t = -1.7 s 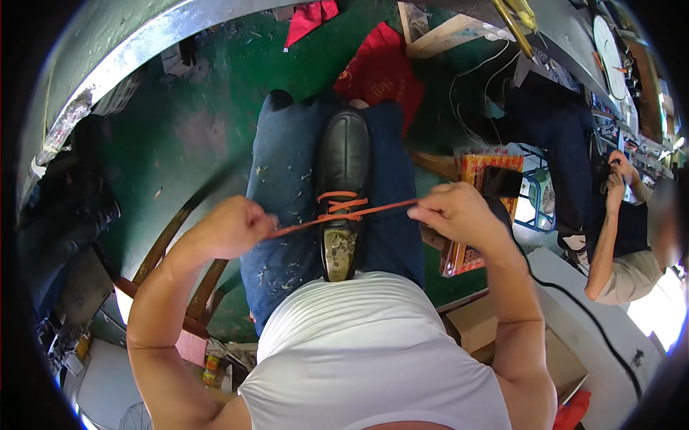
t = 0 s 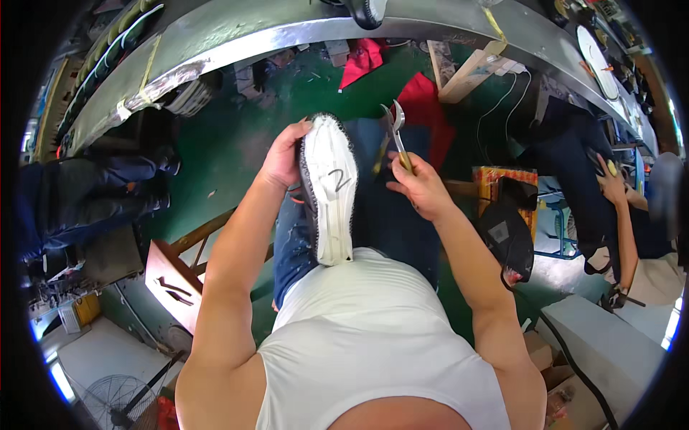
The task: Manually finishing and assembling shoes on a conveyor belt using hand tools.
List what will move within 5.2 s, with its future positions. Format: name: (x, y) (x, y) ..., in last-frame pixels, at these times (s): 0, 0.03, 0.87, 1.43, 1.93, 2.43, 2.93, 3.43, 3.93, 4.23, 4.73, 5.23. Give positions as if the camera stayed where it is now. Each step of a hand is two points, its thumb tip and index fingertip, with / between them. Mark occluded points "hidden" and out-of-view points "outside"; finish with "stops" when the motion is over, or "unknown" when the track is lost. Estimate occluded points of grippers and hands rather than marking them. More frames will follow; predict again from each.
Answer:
black shoe with orange laces: (327, 188) (328, 191) (314, 192) (200, 11) outside outside outside stops
black shoe with black laces and white insole marked 2: (366, 12) (366, 12) (366, 12) (366, 12) (366, 12) (366, 12) (366, 12) outside (368, 170) (361, 183) (366, 175) (368, 173)
metal lasting pliers: (399, 140) (397, 142) (416, 144) (433, 151) (426, 179) (416, 173) (412, 178) (413, 168) (435, 186) (401, 199) (400, 165) (395, 153)
left hand: (310, 124)/(331, 123) (306, 126)/(326, 124) (290, 150)/(312, 149) (148, 85)/(168, 48) outside (214, 27)/(179, 7) outside outside (365, 144)/(359, 104) (361, 159)/(358, 119) (357, 139)/(359, 115) (356, 132)/(360, 111)
right hand: (398, 165)/(399, 163) (388, 172)/(389, 171) (413, 198)/(404, 141) (425, 173)/(435, 157) (416, 197)/(416, 185) (409, 193)/(406, 183) (406, 199)/(401, 188) (405, 191)/(401, 180) (426, 214)/(425, 206) (404, 239)/(394, 216) (402, 191)/(403, 195) (401, 170)/(403, 159)

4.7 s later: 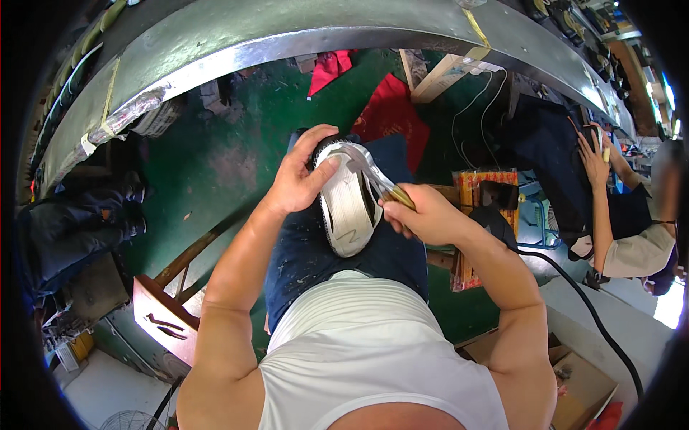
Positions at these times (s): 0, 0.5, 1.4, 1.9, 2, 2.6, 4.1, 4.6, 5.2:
black shoe with black laces and white insole marked 2: (347, 197) (349, 192) (357, 194) (359, 215) (362, 215) (375, 207) (390, 192) (369, 191) (363, 190)
metal lasting pliers: (381, 183) (375, 169) (388, 164) (394, 190) (400, 192) (401, 232) (412, 198) (392, 160) (418, 176)
left hand: (335, 160)/(335, 133) (332, 149)/(335, 127) (357, 190)/(329, 147) (343, 219)/(349, 193) (339, 231)/(351, 193) (373, 246)/(343, 197) (374, 194)/(358, 176) (369, 207)/(370, 178) (355, 234)/(334, 177)
right hand: (386, 210)/(387, 213) (383, 186)/(384, 174) (363, 208)/(380, 177) (377, 222)/(384, 205) (384, 227)/(388, 207) (419, 247)/(414, 228) (416, 212)/(412, 201) (395, 170)/(404, 170) (414, 181)/(409, 193)

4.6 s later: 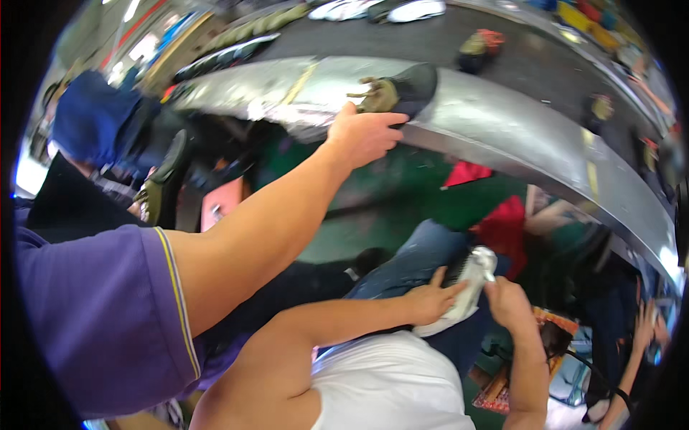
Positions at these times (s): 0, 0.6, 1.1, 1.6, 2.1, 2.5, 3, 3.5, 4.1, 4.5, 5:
black shoe with black laces and white insole marked 2: (461, 290) (460, 288) (447, 298) (445, 303) (454, 305) (459, 311) (464, 313) (458, 299) (452, 293) (451, 297) (447, 299)
metal lasting pliers: (490, 275) (501, 297) (526, 286) (499, 307) (478, 314) (474, 323) (485, 317) (460, 309) (459, 307) (488, 277) (463, 321)
left hand: (453, 302)/(467, 281) (434, 315)/(443, 266) (409, 284)/(449, 246) (468, 289)/(465, 269) (449, 287)/(458, 273) (454, 287)/(453, 285) (464, 284)/(455, 284) (459, 275)/(460, 267) (456, 271)/(457, 271) (460, 276)/(456, 274) (462, 282)/(459, 278)
right hand: (489, 284)/(494, 288) (497, 299)/(488, 307) (509, 293)/(511, 292) (481, 328)/(486, 313) (468, 333)/(469, 332) (469, 349)/(471, 341) (483, 337)/(483, 347) (454, 322)/(460, 325) (458, 319)/(446, 324) (485, 292)/(477, 298) (464, 342)/(466, 331)

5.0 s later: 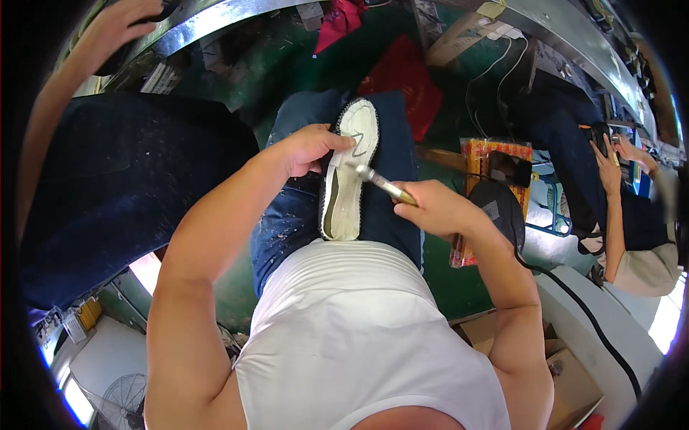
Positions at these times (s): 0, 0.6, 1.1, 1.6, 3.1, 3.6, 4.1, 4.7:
black shoe with black laces and white insole marked 2: (349, 170) (354, 171) (355, 170) (361, 169) outside outside stops
metal lasting pliers: (384, 185) (367, 188) (362, 201) (375, 217) (406, 176) (407, 169) outside (371, 63)
black loafer on a last: outside outside outside outside outside outside (296, 2) (324, 119)
left hand: (356, 141)/(355, 138) (355, 146)/(357, 139) (356, 154)/(353, 141) (357, 172)/(344, 136) unknown
right hand: (398, 210)/(394, 194) (374, 209)/(385, 208) (386, 220)/(390, 210) (388, 234)/(394, 230) (407, 180)/(395, 194) (405, 179)/(397, 187) (328, 5)/(337, 2) (342, 79)/(351, 74)

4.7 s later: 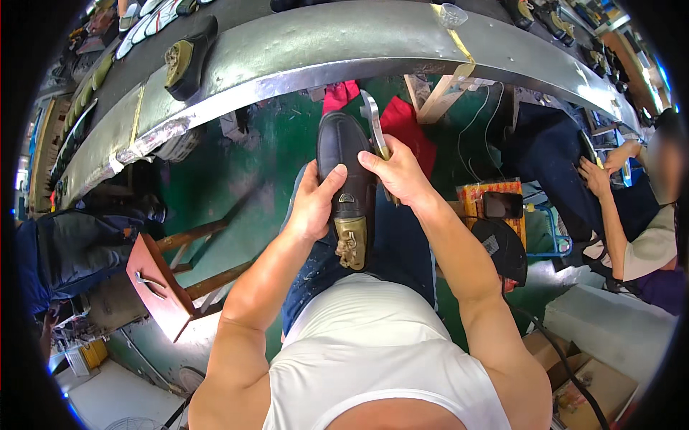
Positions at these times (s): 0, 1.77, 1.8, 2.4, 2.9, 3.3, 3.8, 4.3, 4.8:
metal lasting pliers: (378, 138) (375, 97) (378, 99) (384, 129) (396, 242) (405, 180) (404, 183) (405, 34) (412, 136)
black loafer on a last: (347, 185) (386, 32) (386, 32) (386, 32) (386, 32) (386, 32) (386, 32) (379, 20) hidden
black loafer on a last: (188, 59) (331, 132) (336, 135) (350, 181) (341, 174) (334, 158) (335, 175) (337, 179) (360, 207)
left hand: (339, 164)/(340, 161) (345, 192)/(298, 148) (349, 199)/(302, 152) (330, 159)/(346, 161) (315, 153)/(344, 151) (270, 139)/(307, 122) (278, 137)/(325, 126) (287, 138)/(326, 131) (353, 148)/(374, 168)
right hand: (358, 152)/(363, 147) (344, 115)/(355, 101) (343, 121)/(351, 107) (360, 139)/(371, 134) (379, 210)/(353, 214) (370, 216)/(404, 172) (375, 221)/(392, 197) (377, 44)/(390, 43) (408, 141)/(400, 152)

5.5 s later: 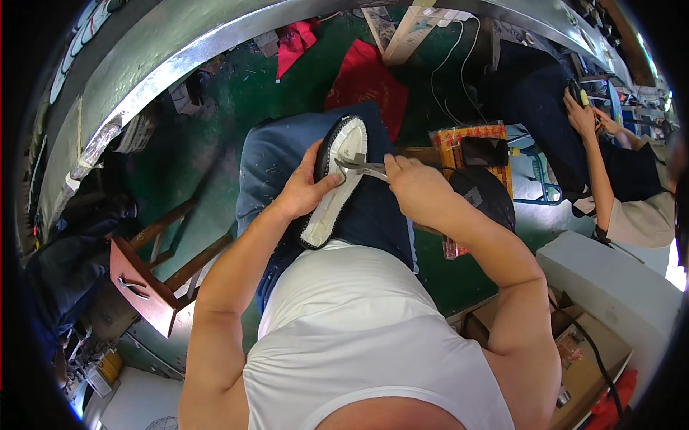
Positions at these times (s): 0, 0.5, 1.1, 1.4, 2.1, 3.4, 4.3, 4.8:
metal lasting pliers: (368, 170) (424, 124) (379, 110) (373, 105) (379, 186) (374, 169) (389, 177) (346, 138)
black loafer on a last: (335, 181) (339, 181) (338, 190) (344, 188) (348, 186) (346, 184) (340, 175) (339, 178)
left hand: (340, 177)/(323, 141) (348, 178)/(333, 141) (348, 179)/(333, 140) (353, 180)/(336, 142) (350, 184)/(332, 139) (351, 181)/(322, 143) (342, 140)/(342, 145) (348, 147)/(339, 147)
right hand: (389, 185)/(396, 176) (393, 110)/(388, 126) (383, 87)/(365, 109) (364, 93)/(357, 108) (382, 206)/(378, 204) (375, 185)/(382, 188) (388, 186)/(388, 196) (352, 134)/(366, 145)

